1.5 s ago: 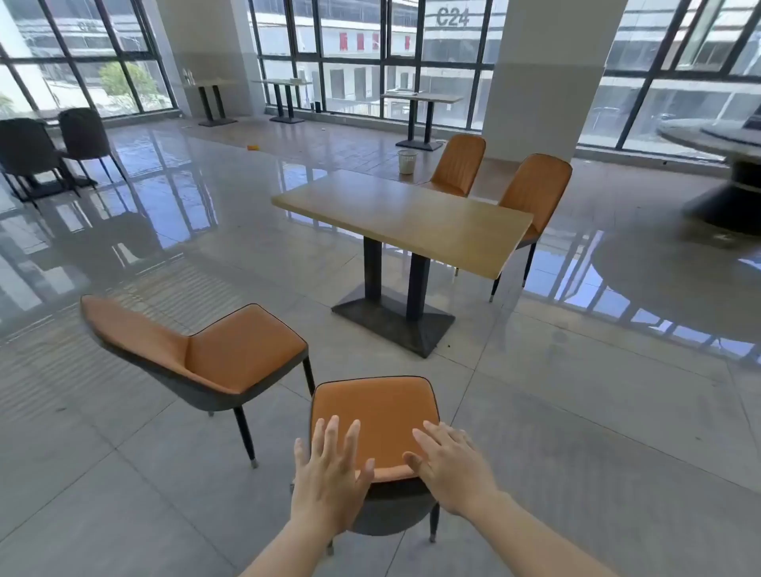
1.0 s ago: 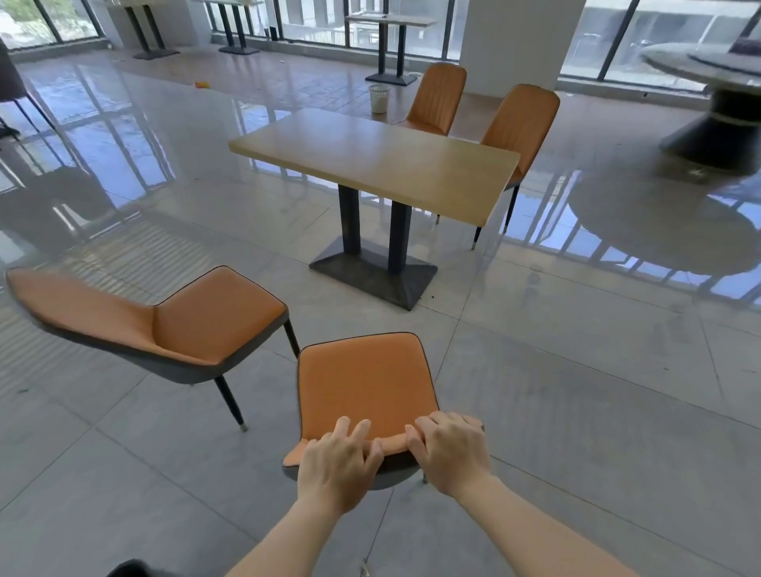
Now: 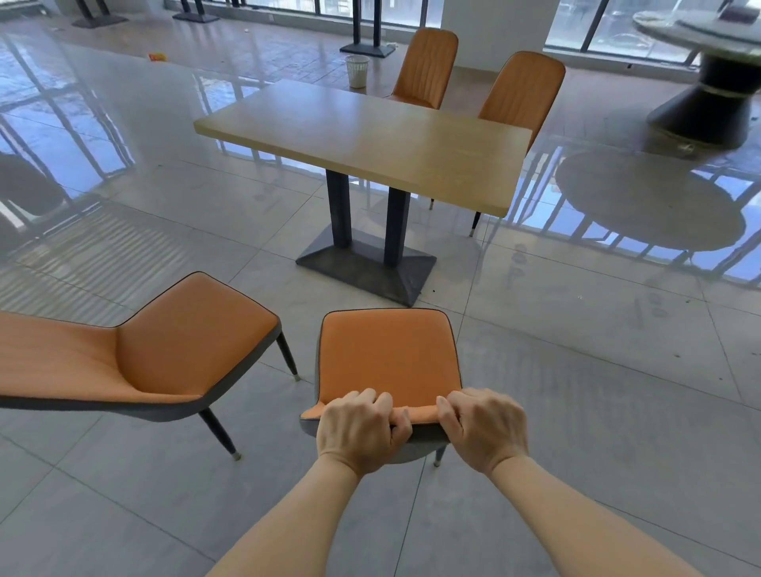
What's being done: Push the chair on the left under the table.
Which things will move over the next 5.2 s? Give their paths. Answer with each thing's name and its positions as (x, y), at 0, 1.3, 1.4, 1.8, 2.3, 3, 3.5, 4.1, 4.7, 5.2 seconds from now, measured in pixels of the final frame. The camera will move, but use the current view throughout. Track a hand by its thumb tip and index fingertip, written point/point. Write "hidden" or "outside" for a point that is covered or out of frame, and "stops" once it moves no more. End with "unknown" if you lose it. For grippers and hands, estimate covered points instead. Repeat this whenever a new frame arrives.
orange padded chair with grey back: (388, 375) (400, 270) (400, 271) (404, 275) (403, 280) (390, 290) stops
orange padded chair with grey back: (149, 355) (149, 355) (149, 355) (149, 355) (149, 355) (149, 355) (149, 355) (149, 355) (151, 343) (143, 338)
left hand: (397, 407)/(375, 426) (408, 251)/(392, 264) (408, 250)/(392, 262) (411, 244)/(393, 259) (374, 250)/(366, 240) (113, 314)/(105, 281) outside outside outside outside
right hand: (443, 393)/(464, 420) (444, 250)/(452, 270) (444, 250)/(451, 269) (441, 252)/(449, 271) (416, 234)/(423, 248) (155, 275)/(167, 256) (17, 295)/(43, 270) outside/(22, 260) outside outside

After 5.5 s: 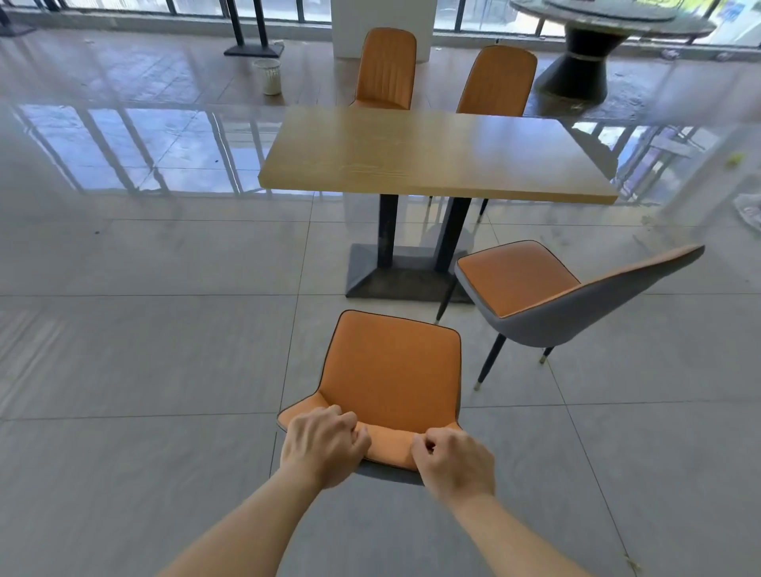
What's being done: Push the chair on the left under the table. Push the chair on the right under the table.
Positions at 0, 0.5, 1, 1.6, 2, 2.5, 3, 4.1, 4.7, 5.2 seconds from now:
orange padded chair with grey back: (386, 390) (386, 324) (376, 290) (370, 268) (372, 264) (373, 261) (362, 244) stops
left hand: (360, 426)/(336, 445) (363, 316)/(346, 331) (351, 266)/(335, 280) (343, 242)/(329, 254) (341, 248)/(330, 255) (342, 248)/(330, 258) (313, 240)/(312, 240) (115, 173)/(118, 167) (113, 138)/(111, 135) (118, 95)/(120, 97)
right hand: (421, 434)/(431, 458) (410, 324)/(420, 343) (395, 277)/(400, 294) (386, 259)/(390, 276) (383, 256)/(387, 273) (380, 255)/(386, 273) (370, 250)/(376, 259) (163, 152)/(174, 150) (167, 133)/(173, 129) (162, 97)/(166, 97)

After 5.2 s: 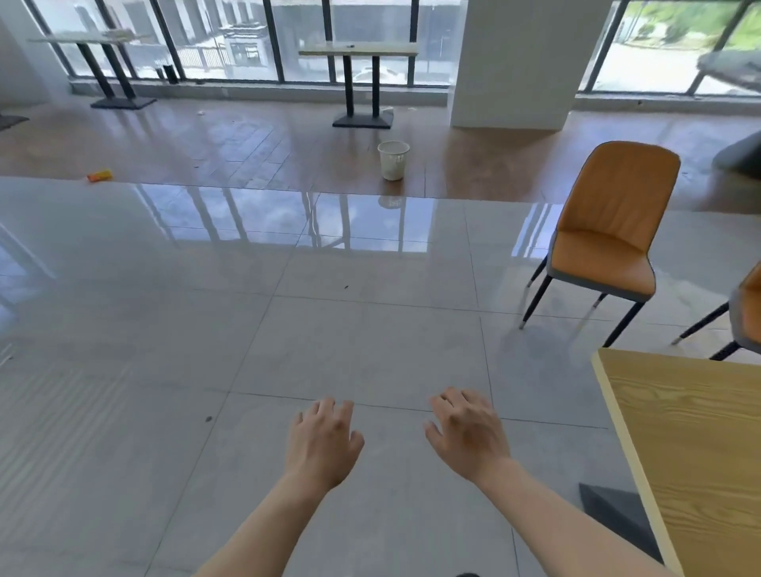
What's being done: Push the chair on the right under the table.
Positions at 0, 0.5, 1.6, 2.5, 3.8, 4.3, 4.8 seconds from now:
orange padded chair with grey back: (606, 236) (606, 236) (606, 236) (606, 236) (612, 236) (606, 245) (607, 253)
left hand: (353, 428)/(346, 412) (377, 294)/(374, 285) (462, 162)/(462, 162) (544, 122)/(546, 123) (661, 132)/(668, 140) (650, 146)/(650, 158) (654, 157)/(654, 165)
right hand: (436, 427)/(442, 421) (432, 311)/(435, 298) (493, 179)/(498, 177) (560, 132)/(569, 132) (640, 142)/(637, 153) (634, 145)/(624, 156) (637, 152)/(624, 160)

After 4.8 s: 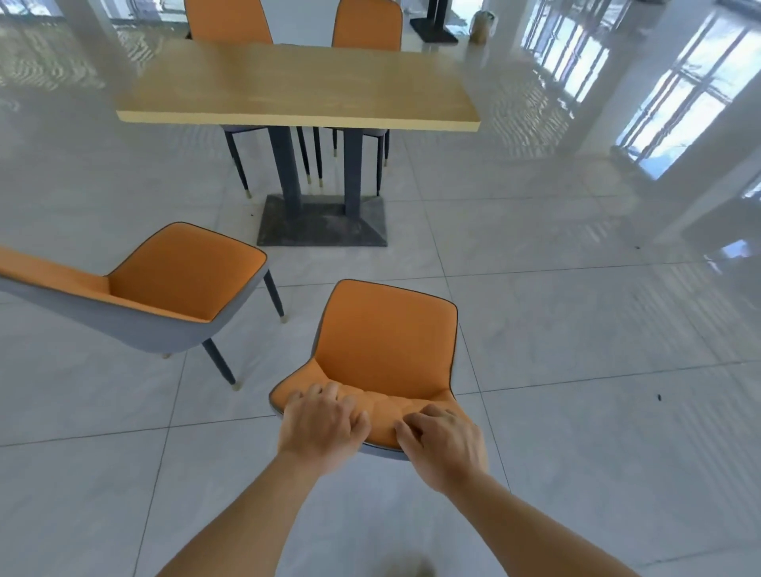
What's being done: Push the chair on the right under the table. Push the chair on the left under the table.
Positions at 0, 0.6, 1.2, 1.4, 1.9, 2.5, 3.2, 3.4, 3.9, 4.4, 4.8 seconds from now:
orange padded chair with grey back: (380, 363) (382, 309) (377, 263) (378, 252) (376, 230) (376, 227) (378, 232) (378, 228) (379, 220) (382, 227) (382, 227)
left hand: (361, 403)/(343, 420) (371, 311)/(354, 330) (370, 237)/(359, 256) (369, 218)/(357, 237) (362, 185)/(350, 200) (364, 175)/(355, 185) (367, 184)/(355, 188) (367, 182)/(356, 185) (294, 168)/(290, 169) (162, 180)/(162, 166) (69, 197)/(73, 180)
right hand: (402, 419)/(414, 439) (407, 318)/(416, 338) (400, 244)/(412, 266) (398, 224)/(409, 247) (392, 189)/(401, 210) (396, 180)/(402, 195) (382, 198)/(391, 192) (382, 194)/(392, 193) (369, 177)/(374, 181) (248, 181)/(260, 174) (156, 198)/(175, 184)

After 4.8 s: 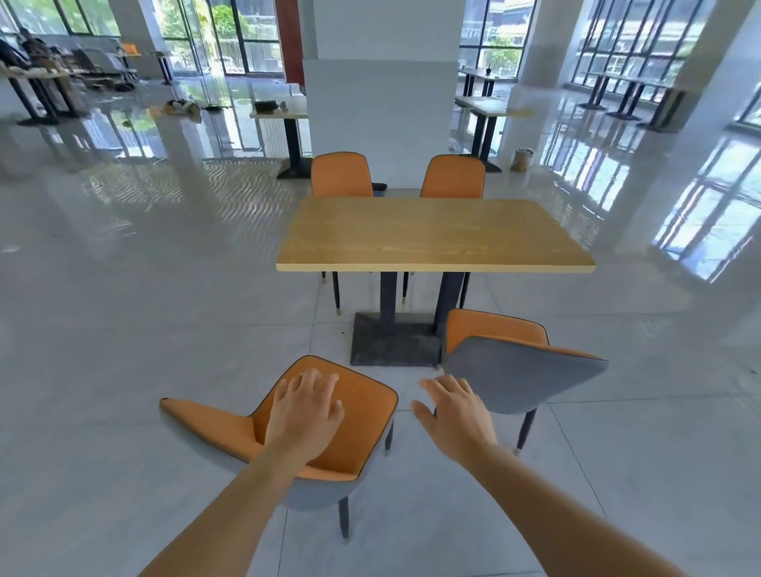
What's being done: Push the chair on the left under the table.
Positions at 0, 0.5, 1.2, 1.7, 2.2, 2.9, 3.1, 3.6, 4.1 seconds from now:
orange padded chair with grey back: (312, 434) (312, 434) (318, 425) (320, 426) (331, 411) (342, 390) (344, 383) (352, 369) (360, 353)
left hand: (340, 396)/(335, 375) (236, 464)/(240, 442) (205, 421)/(195, 427) (213, 425)/(208, 422) (238, 411)/(242, 398) (267, 374)/(269, 364) (277, 363)/(277, 354) (305, 341)/(303, 336) (327, 323)/(324, 320)
right hand: (417, 398)/(421, 377) (325, 470)/(336, 455) (216, 429)/(236, 445) (245, 433)/(252, 458) (271, 400)/(281, 421) (285, 378)/(305, 384) (295, 369)/(313, 371) (323, 345)/(339, 347) (344, 326)/(360, 330)

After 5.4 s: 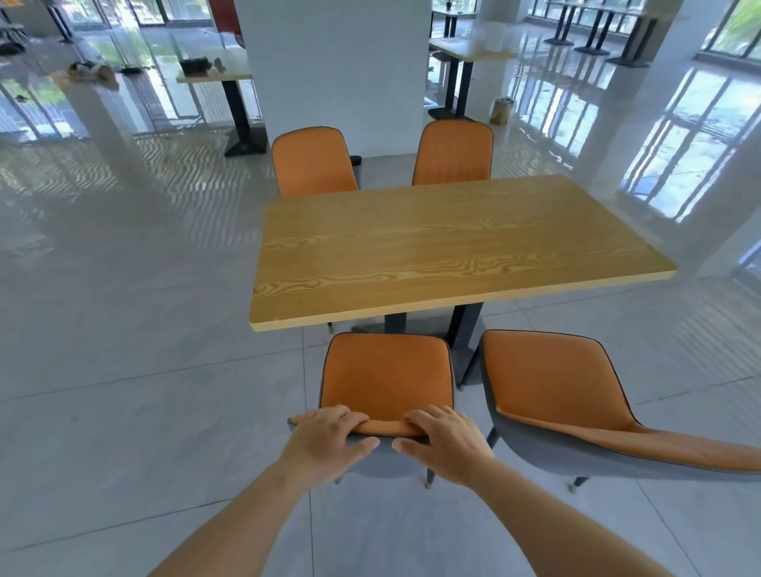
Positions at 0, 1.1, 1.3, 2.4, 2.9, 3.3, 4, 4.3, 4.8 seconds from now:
orange padded chair with grey back: (386, 393) (374, 408) (373, 413) (383, 440) (382, 444) (382, 443) (384, 448) (389, 452) (391, 462)
left hand: (375, 435)/(368, 419) (393, 466)/(369, 463) (372, 452)/(360, 484) (365, 485)/(355, 527) (363, 491)/(351, 531) (366, 491)/(355, 531) (369, 508)/(358, 541) (365, 501)/(358, 532) (383, 505)/(371, 500)
right hand: (395, 437)/(404, 423) (413, 461)/(434, 455) (416, 458)/(437, 461) (427, 482)/(450, 503) (427, 485)/(448, 507) (427, 485)/(450, 507) (429, 494)/(454, 516) (428, 497)/(451, 514) (422, 492)/(450, 514)

